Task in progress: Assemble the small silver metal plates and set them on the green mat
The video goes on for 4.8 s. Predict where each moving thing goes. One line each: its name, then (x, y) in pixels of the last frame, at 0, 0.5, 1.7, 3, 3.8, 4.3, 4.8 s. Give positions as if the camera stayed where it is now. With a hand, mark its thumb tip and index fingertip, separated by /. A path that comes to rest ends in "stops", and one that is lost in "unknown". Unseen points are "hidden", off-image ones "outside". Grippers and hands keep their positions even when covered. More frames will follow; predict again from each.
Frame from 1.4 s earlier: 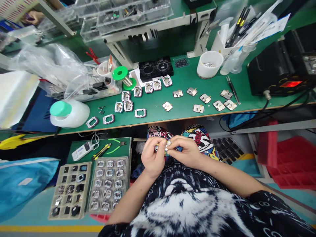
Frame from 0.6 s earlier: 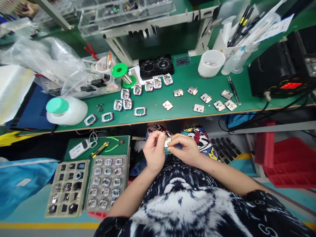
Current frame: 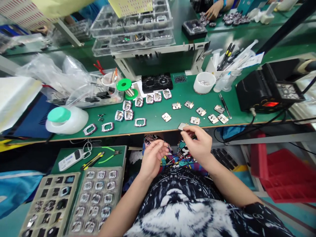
small silver metal plate: (183, 126) (178, 123) hidden hidden hidden hidden (177, 121)
small silver metal plate: (166, 117) (166, 117) (166, 117) (162, 127) (162, 128) (161, 127) (159, 141)
left hand: (163, 142)/(163, 142) (167, 146)/(168, 144) (168, 151)/(170, 151) (161, 132)/(164, 131) (116, 118)/(117, 118) (95, 111)/(93, 108) (153, 147)/(156, 141)
right hand: (184, 132)/(182, 130) (183, 129)/(178, 122) (168, 124)/(174, 116) (162, 131)/(164, 128) (164, 129)/(165, 129) (162, 129)/(165, 128) (159, 144)/(160, 139)

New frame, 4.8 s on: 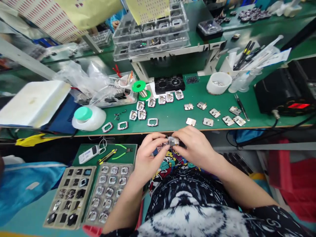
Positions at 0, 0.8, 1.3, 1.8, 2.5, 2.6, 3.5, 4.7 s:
small silver metal plate: (173, 141) (176, 151) (177, 153) (177, 152) (177, 149) (177, 149) (174, 151) (174, 123)
left hand: (167, 147)/(170, 141) (171, 153)/(176, 152) (172, 152)/(175, 154) (172, 150)/(175, 153) (171, 150)/(173, 148) (172, 152)/(175, 148) (170, 148)/(173, 152) (174, 151)/(174, 148)
right hand: (173, 144)/(173, 139) (174, 154)/(173, 151) (176, 156)/(177, 153) (176, 155)/(177, 152) (176, 152)/(176, 149) (176, 152)/(176, 149) (173, 155)/(173, 151) (190, 109)/(190, 103)

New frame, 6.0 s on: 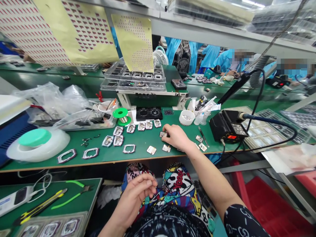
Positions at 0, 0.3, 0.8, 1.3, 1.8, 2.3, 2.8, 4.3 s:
small silver metal plate: (163, 135) (162, 134) (158, 147) (157, 155) (155, 159) (158, 160) (163, 161) (163, 164)
left hand: (152, 181)/(154, 181) (152, 180)/(153, 181) (154, 162)/(153, 156) (156, 164)/(156, 165) (154, 163)/(156, 165) (157, 165)/(158, 166) (154, 168)/(155, 168) (87, 138)/(86, 137)
right hand: (164, 137)/(164, 133) (164, 136)/(163, 132) (163, 148)/(162, 146) (162, 157)/(160, 154) (157, 169)/(157, 155) (158, 169)/(159, 157) (164, 166)/(164, 156) (165, 167)/(163, 159)

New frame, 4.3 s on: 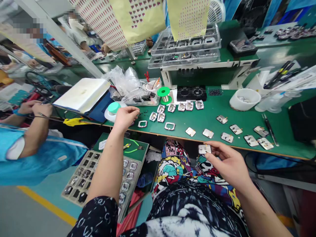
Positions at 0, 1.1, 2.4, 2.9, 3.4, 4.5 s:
small silver metal plate: (204, 149) (198, 155) (196, 158) (196, 157) stops
left hand: (140, 112)/(140, 111) (192, 156)/(195, 156) (192, 154)/(194, 159) (192, 154)/(194, 157) (192, 152)/(194, 156) (194, 154)/(195, 149)
right hand: (206, 152)/(204, 144) (197, 161)/(196, 149) (196, 164)/(194, 154) (195, 163)/(193, 153) (195, 162)/(194, 151) (198, 162)/(198, 151)

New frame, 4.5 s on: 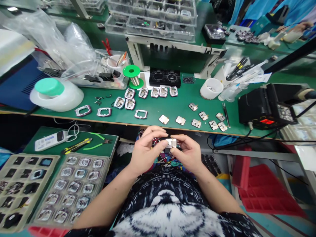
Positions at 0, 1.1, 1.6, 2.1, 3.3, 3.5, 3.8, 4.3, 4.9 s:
small silver metal plate: (171, 143) (170, 145) (186, 132) (202, 119) (179, 110) stops

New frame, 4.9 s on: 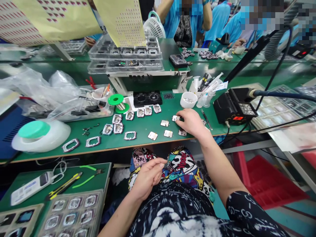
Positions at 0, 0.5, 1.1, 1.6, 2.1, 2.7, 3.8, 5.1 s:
small silver metal plate: (176, 118) (178, 121) (159, 153) (161, 154) (161, 155) (159, 158) (162, 160) (159, 167)
left hand: (163, 163)/(166, 163) (161, 161)/(163, 158) (157, 157)/(158, 160) (160, 157)/(161, 162) (159, 160)/(159, 157) (151, 161)/(153, 163) (80, 127)/(84, 126) unknown
right hand: (177, 119)/(177, 116) (179, 123)/(178, 114) (161, 158)/(159, 149) (160, 159)/(160, 150) (160, 160)/(158, 151) (160, 163)/(158, 155) (162, 164)/(160, 157) (157, 184)/(156, 166)

